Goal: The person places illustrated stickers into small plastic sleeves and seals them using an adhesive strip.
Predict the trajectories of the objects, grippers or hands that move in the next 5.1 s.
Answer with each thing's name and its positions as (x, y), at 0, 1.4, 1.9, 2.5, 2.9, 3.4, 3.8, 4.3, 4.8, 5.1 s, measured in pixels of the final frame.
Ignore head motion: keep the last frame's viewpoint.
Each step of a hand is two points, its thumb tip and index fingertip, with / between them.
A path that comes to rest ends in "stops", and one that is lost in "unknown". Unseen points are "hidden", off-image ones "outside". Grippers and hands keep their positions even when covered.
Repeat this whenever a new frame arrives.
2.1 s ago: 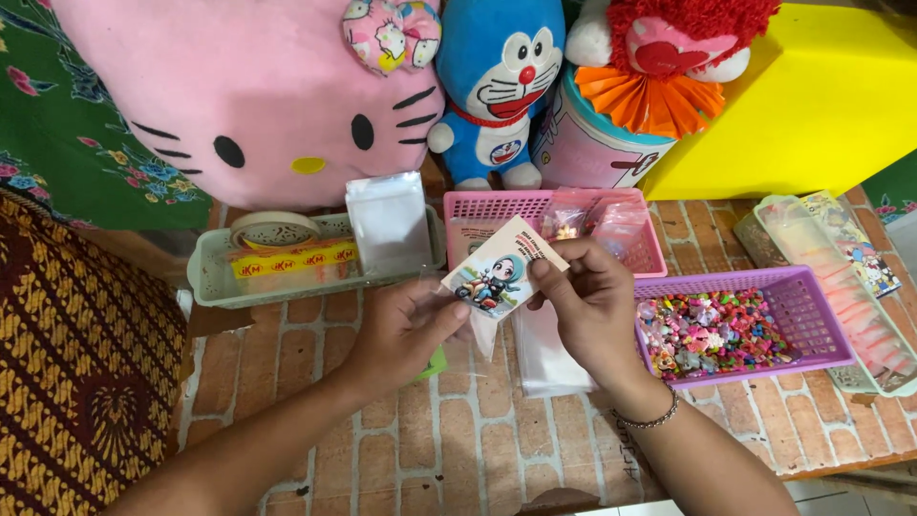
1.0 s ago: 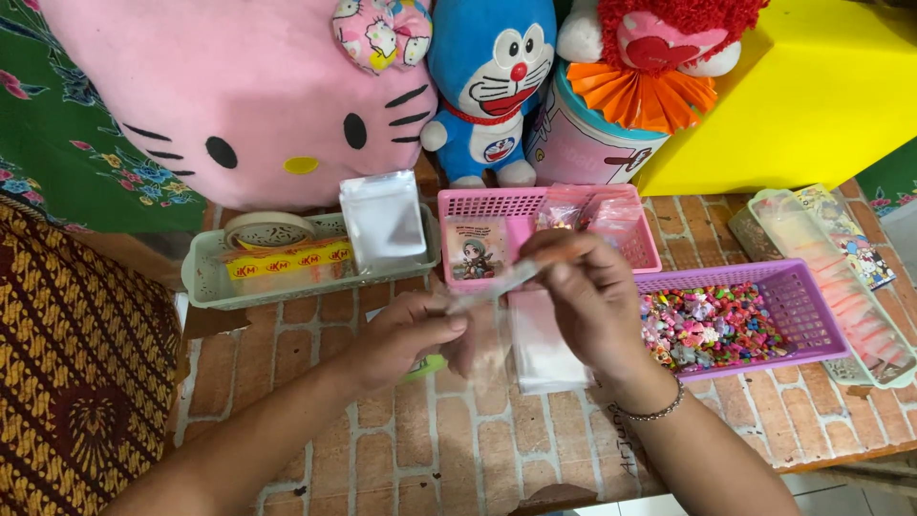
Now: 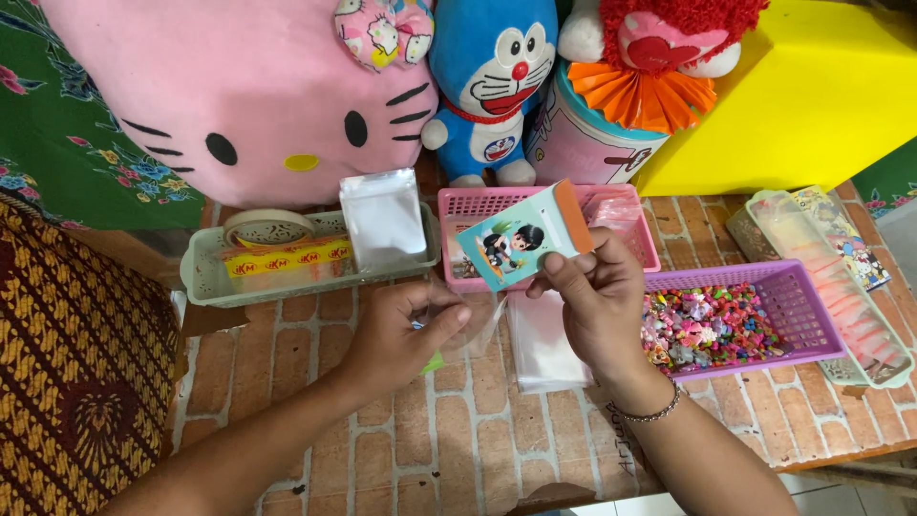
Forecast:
double-sided cartoon sticker card: (524, 236) (493, 273) (482, 286) (481, 303) (477, 313) (472, 319) (472, 325) (475, 330) (472, 340) (467, 342)
clear plastic sleeve: (468, 321) hidden hidden hidden hidden hidden hidden hidden hidden (450, 314)
left hand: (465, 310)/(469, 306) (463, 305)/(464, 312) (463, 306)/(466, 315) (467, 304)/(464, 322) (468, 304)/(456, 330) (466, 309)/(454, 335) (465, 313)/(458, 336) (472, 316)/(461, 339) stops
right hand: (552, 257)/(565, 252) (530, 270)/(534, 249) (523, 274)/(523, 265) (512, 285)/(518, 274) (507, 298)/(509, 286) (502, 299)/(509, 298) (502, 307)/(507, 305) (502, 303)/(500, 290) (498, 311)/(492, 299) (495, 320)/(487, 306)

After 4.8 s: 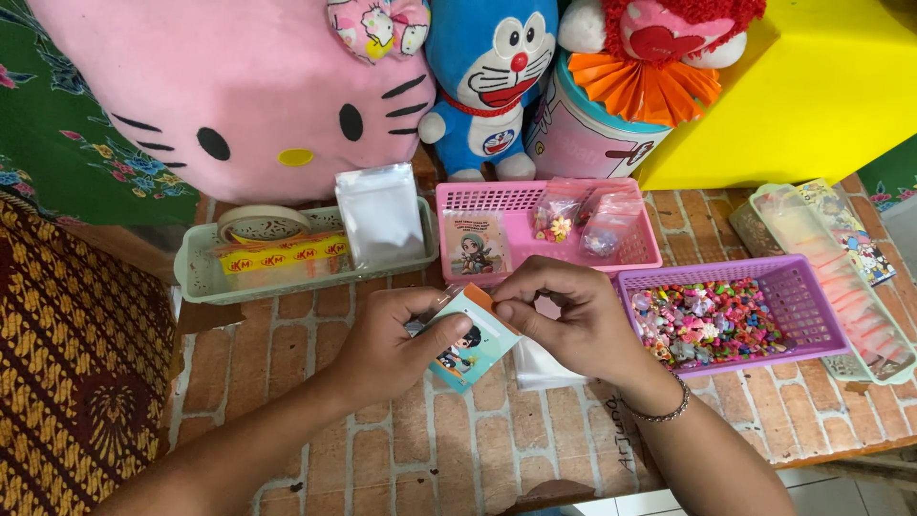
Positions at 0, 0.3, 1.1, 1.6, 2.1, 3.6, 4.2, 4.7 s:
double-sided cartoon sticker card: (470, 337) (465, 339) (465, 336) (466, 330) (477, 326) (476, 303) (480, 308) (481, 311)
clear plastic sleeve: hidden (448, 310) (460, 307) hidden hidden (477, 289) stops
left hand: (468, 315)/(465, 336) (466, 318)/(464, 333) (462, 310)/(468, 323) (458, 308)/(468, 323) (467, 306)/(474, 315) (478, 261)/(493, 266) (484, 268)/(495, 279) (488, 268)/(499, 279)
right hand: (497, 307)/(490, 295) (493, 317)/(485, 302) (493, 315)/(482, 296) (496, 313)/(483, 284) (506, 309)/(501, 282) (502, 283)/(494, 271) (502, 294)/(503, 270) (499, 283)/(497, 267)

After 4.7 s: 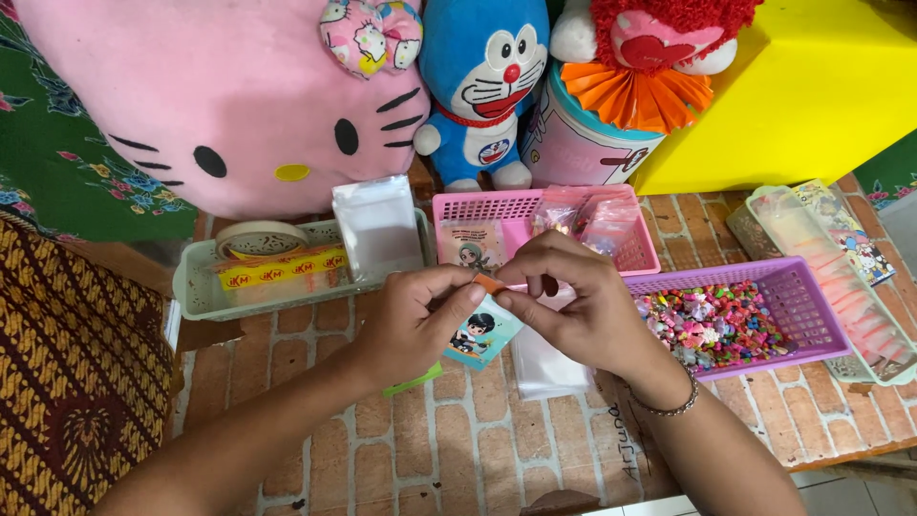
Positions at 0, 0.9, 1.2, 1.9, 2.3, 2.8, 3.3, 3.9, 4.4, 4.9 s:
double-sided cartoon sticker card: (480, 324) (477, 317) (477, 318) (474, 329) (487, 311) (497, 315) (505, 323) (502, 339) (501, 291) (493, 298)
clear plastic sleeve: (478, 303) (477, 303) (477, 304) (483, 294) (487, 288) (493, 295) (492, 305) (489, 311) (504, 281) (491, 287)
left hand: (486, 281)/(497, 291) (479, 279)/(481, 298) (480, 282)/(482, 297) (478, 280)/(496, 289) (468, 270)/(474, 271) (481, 288)/(478, 289) (476, 274)/(486, 287) (478, 282)/(485, 298) (462, 261)/(473, 265) (477, 280)/(489, 290)
right hand: (497, 295)/(495, 280) (496, 289)/(498, 290) (497, 287)/(497, 288) (498, 293)/(506, 281) (518, 283)/(519, 254) (510, 284)/(504, 271) (506, 299)/(494, 290) (503, 309)/(490, 306) (526, 277)/(523, 238) (525, 273)/(535, 244)

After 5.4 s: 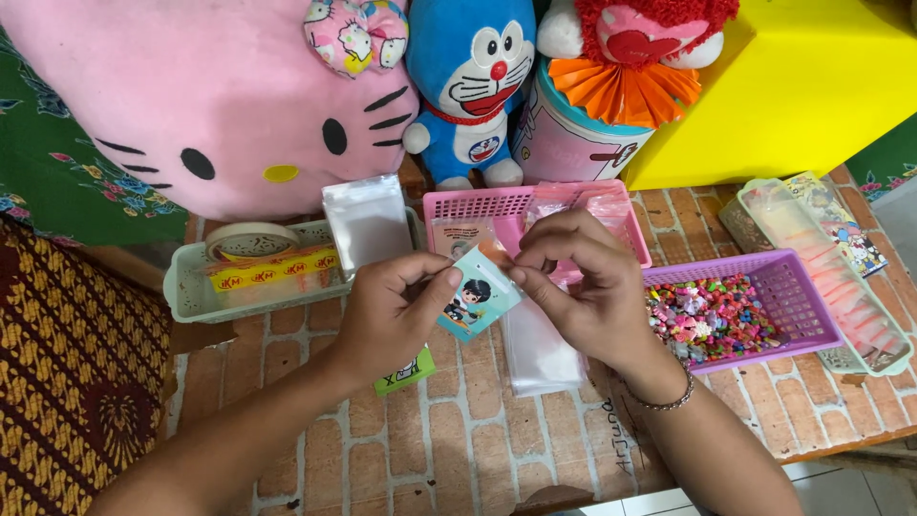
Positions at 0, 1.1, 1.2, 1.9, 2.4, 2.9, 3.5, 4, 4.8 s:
double-sided cartoon sticker card: (477, 291) (478, 292) (478, 293) (469, 282) (474, 281) (499, 274) (456, 272) (457, 275) (456, 283)
clear plastic sleeve: (477, 280) (478, 278) (478, 279) (469, 271) (474, 273) (494, 272) (455, 267) (456, 269) (456, 276)
left hand: (458, 273)/(467, 285) (461, 275)/(472, 288) (464, 273)/(474, 285) (439, 259)/(460, 271) (459, 278)/(470, 255) (450, 273)/(465, 259) (428, 269)/(430, 293) (428, 270)/(427, 294) (421, 277)/(420, 304)
right hand: (508, 266)/(516, 262) (510, 265)/(506, 253) (510, 262)/(507, 253) (515, 263)/(523, 238) (502, 262)/(494, 247) (526, 255)/(516, 295) (504, 264)/(499, 269) (501, 268)/(498, 270) (503, 280)/(502, 278)

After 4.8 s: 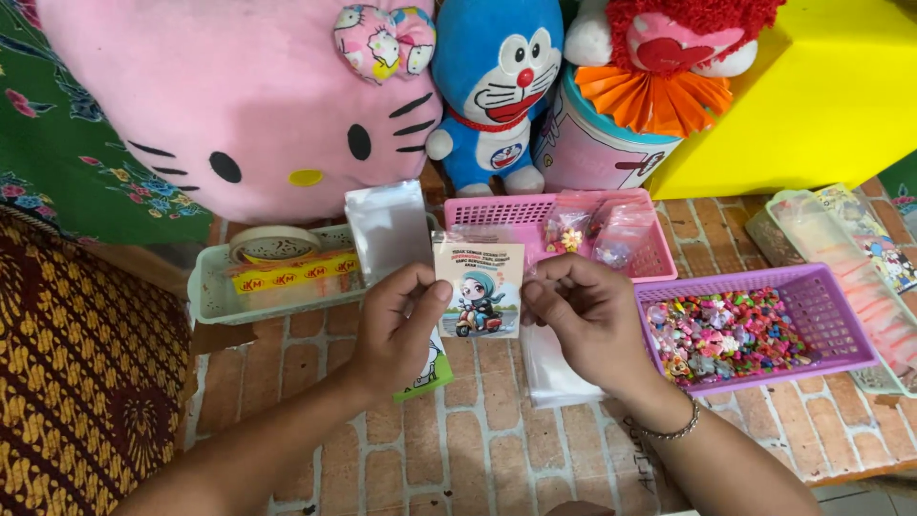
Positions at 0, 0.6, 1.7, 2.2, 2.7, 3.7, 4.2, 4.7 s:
double-sided cartoon sticker card: (479, 291) (486, 301) (490, 298) (490, 313) (493, 315) (487, 304) (491, 293) (492, 291)
clear plastic sleeve: (479, 284) (486, 297) (490, 293) (490, 306) (492, 308) (487, 298) (494, 286) (496, 282)
left hand: (443, 284)/(441, 312) (452, 289)/(452, 318) (457, 291)/(450, 318) (459, 292)/(450, 320) (461, 294)/(453, 322) (451, 285)/(449, 315) (462, 291)/(456, 310) (459, 289)/(455, 301)
right hand: (526, 290)/(526, 287) (531, 302)/(527, 307) (525, 290)/(526, 302) (542, 283)/(538, 273) (540, 285)/(533, 261) (534, 285)/(527, 287) (542, 282)/(538, 291) (544, 279)/(537, 284)

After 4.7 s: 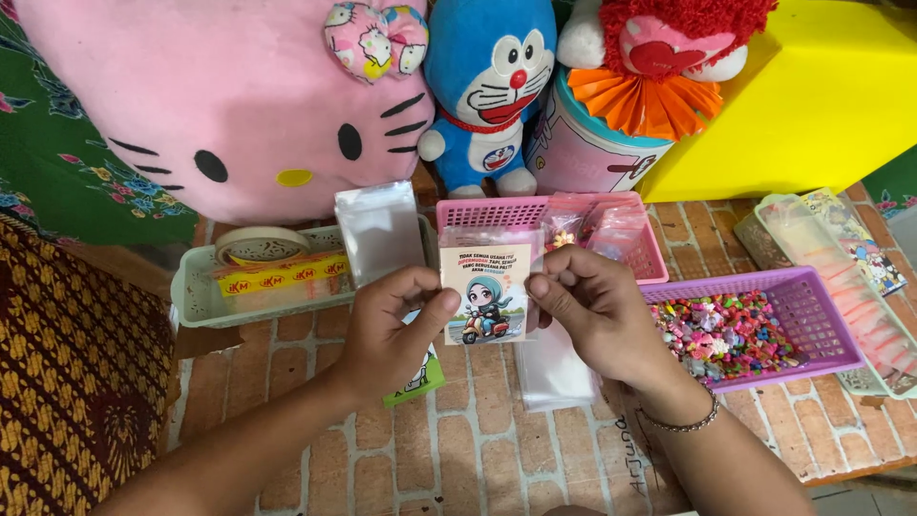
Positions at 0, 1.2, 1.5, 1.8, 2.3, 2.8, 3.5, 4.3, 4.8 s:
double-sided cartoon sticker card: (484, 294) (510, 235) (493, 231) (485, 251) (480, 255) (478, 258) (479, 257) (477, 265) (477, 265)
clear plastic sleeve: (489, 285) (512, 228) (495, 226) (485, 248) (480, 252) (478, 255) (479, 255) (476, 263) (476, 263)
left hand: (451, 293)/(447, 305) (473, 241)/(477, 232) (460, 242)/(456, 199) (493, 302)/(487, 265) (480, 319)/(475, 276) (475, 314)/(471, 279) (475, 310)/(472, 277) (483, 316)/(488, 254) (413, 376)/(407, 352)
right hand: (537, 282)/(530, 287) (546, 235)/(548, 245) (527, 229)/(526, 245) (515, 249)/(517, 264) (505, 260)/(508, 264) (504, 255)/(498, 238) (505, 258)/(488, 244) (509, 242)/(505, 232) (443, 355)/(428, 339)

